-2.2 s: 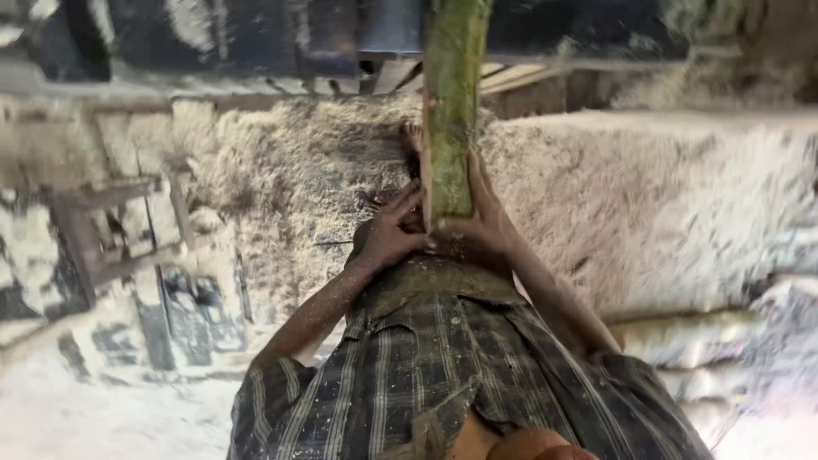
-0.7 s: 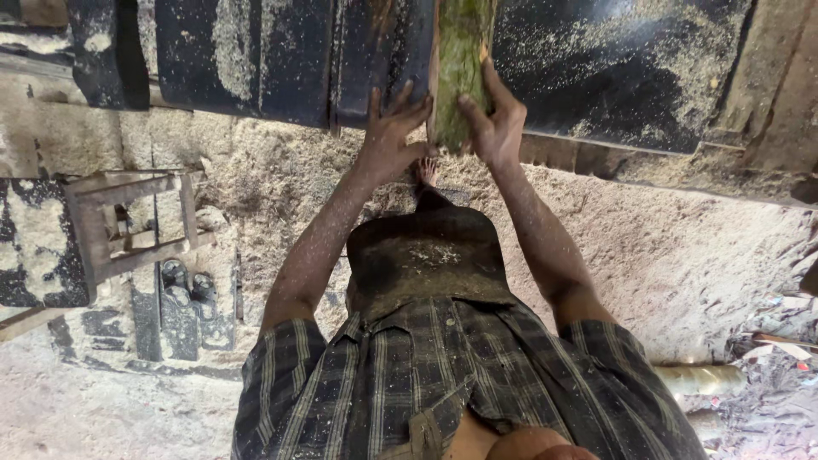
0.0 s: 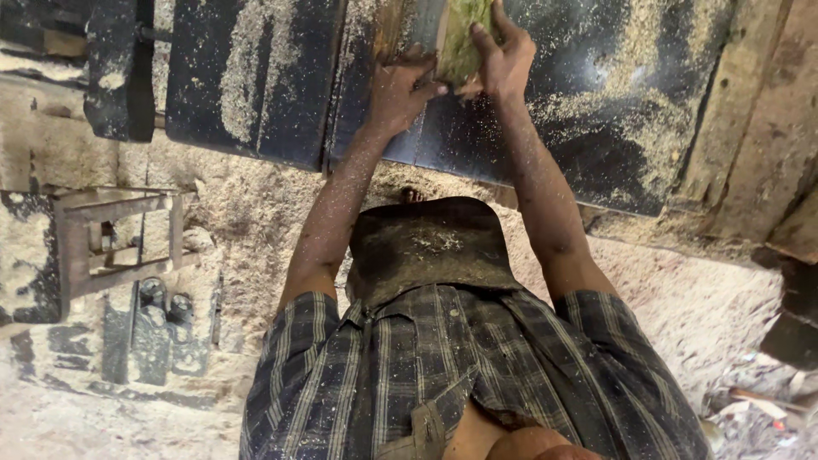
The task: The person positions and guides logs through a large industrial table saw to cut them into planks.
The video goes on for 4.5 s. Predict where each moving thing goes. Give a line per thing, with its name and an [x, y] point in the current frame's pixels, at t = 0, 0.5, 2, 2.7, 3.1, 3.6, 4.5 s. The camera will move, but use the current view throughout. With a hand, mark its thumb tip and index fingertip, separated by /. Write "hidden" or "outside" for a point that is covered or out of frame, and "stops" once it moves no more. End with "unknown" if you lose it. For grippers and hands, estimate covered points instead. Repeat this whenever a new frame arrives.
mossy log with a flat sawn side: [465, 41] outside [448, 128] [435, 61] [392, 2] [416, 9] hidden
left hand: [448, 87]/[434, 64] [427, 93]/[416, 66] [424, 225]/[407, 197] [412, 95]/[403, 79] outside/[353, 7] [396, 142]/[377, 120] [813, 342]/outside
right hand: [476, 28]/outside outside [422, 150]/[471, 105] [429, 37]/[478, 7] [474, 120]/[487, 102] outside [756, 378]/[784, 382]

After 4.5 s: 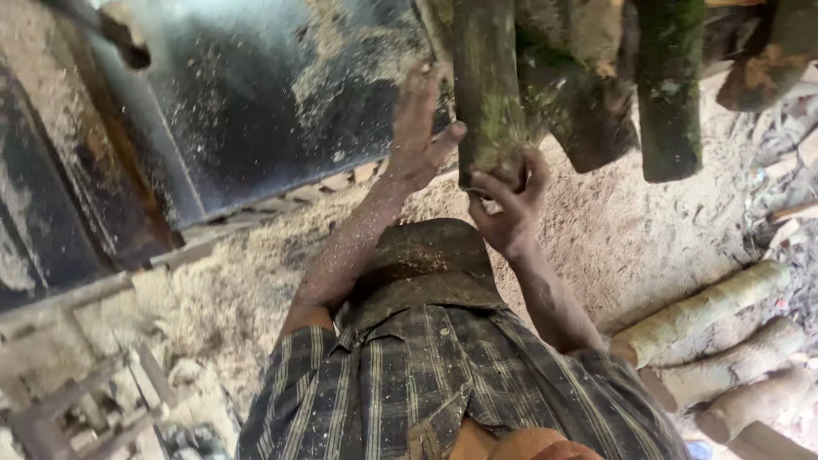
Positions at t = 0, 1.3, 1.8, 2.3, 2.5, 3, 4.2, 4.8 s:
thick dark mossy log: [488, 87] [588, 44] [530, 17] stops
curved dark green mossy log: [573, 102] [573, 102] [573, 102] [459, 116] [440, 128] [369, 151] [160, 156] [113, 81]
left hand: [452, 128]/[426, 68] [546, 132]/[546, 91] unknown
right hand: [476, 186]/[477, 173] [605, 101]/[653, 64] [610, 46]/[637, 45] [545, 159]/[498, 158] [515, 169]/[455, 172] [439, 164]/[420, 162] [230, 229]/[279, 170] [156, 105]/[242, 99]

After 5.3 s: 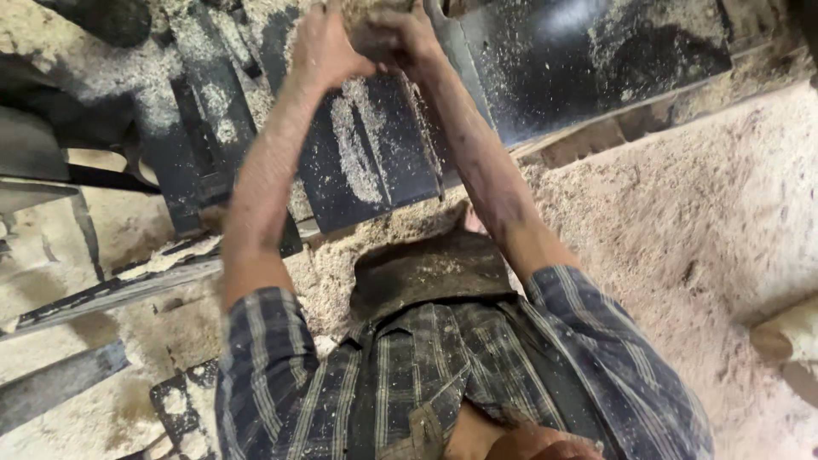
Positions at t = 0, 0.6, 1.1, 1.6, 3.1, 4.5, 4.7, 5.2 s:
curved dark green mossy log: [377, 26] [456, 139] [442, 79] [429, 29] hidden hidden hidden hidden
green log with reddish bark scars: hidden hidden hidden outside [629, 48] [523, 184] [525, 182] [514, 133]
left hand: [372, 79]/outside [477, 206]/[449, 178] [467, 173]/[431, 140] [442, 97]/[415, 66] [521, 190]/[487, 152] [559, 324]/[532, 279] [558, 322]/[535, 282] [544, 272]/[516, 234]
right hand: [374, 23]/[393, 6] [460, 198]/[506, 128] [441, 150]/[487, 80] [420, 74]/[463, 11] [591, 100]/[641, 22] [518, 297]/[563, 215] [520, 296]/[565, 213] [504, 243]/[550, 162]

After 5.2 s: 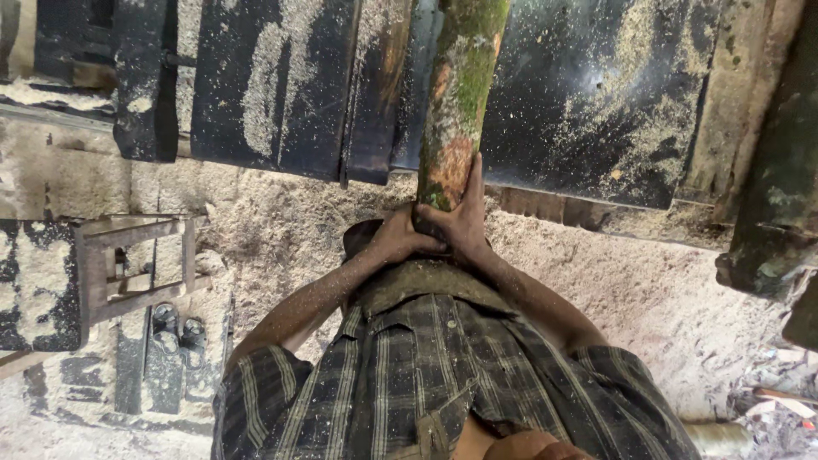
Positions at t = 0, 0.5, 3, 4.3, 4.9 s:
green log with reddish bark scars: [460, 102] [465, 33] hidden [466, 97] [465, 43]
left hand: [441, 248]/[433, 209] [447, 164]/[430, 131] [387, 53]/[377, 31] [455, 222]/[432, 160] [457, 177]/[436, 118]
right hand: [417, 209]/[484, 153] [430, 121]/[495, 66] [527, 67]/[535, 58] [436, 224]/[482, 162] [445, 173]/[486, 118]

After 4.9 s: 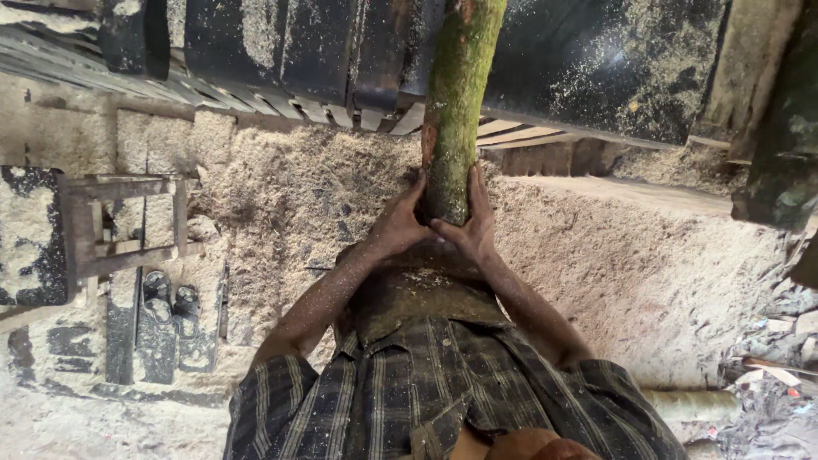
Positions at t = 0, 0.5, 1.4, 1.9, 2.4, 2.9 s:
green log with reddish bark scars: [460, 109] [465, 72] [467, 47] [465, 10] outside hidden
left hand: [447, 236]/[426, 167] [446, 212]/[422, 142] [454, 153]/[433, 65] [455, 97]/[432, 11] [445, 62]/[412, 4] [403, 236]/[375, 226]
right hand: [434, 225]/[481, 170] [434, 195]/[480, 142] [450, 113]/[494, 66] [474, 35]/[495, 5] outside outside

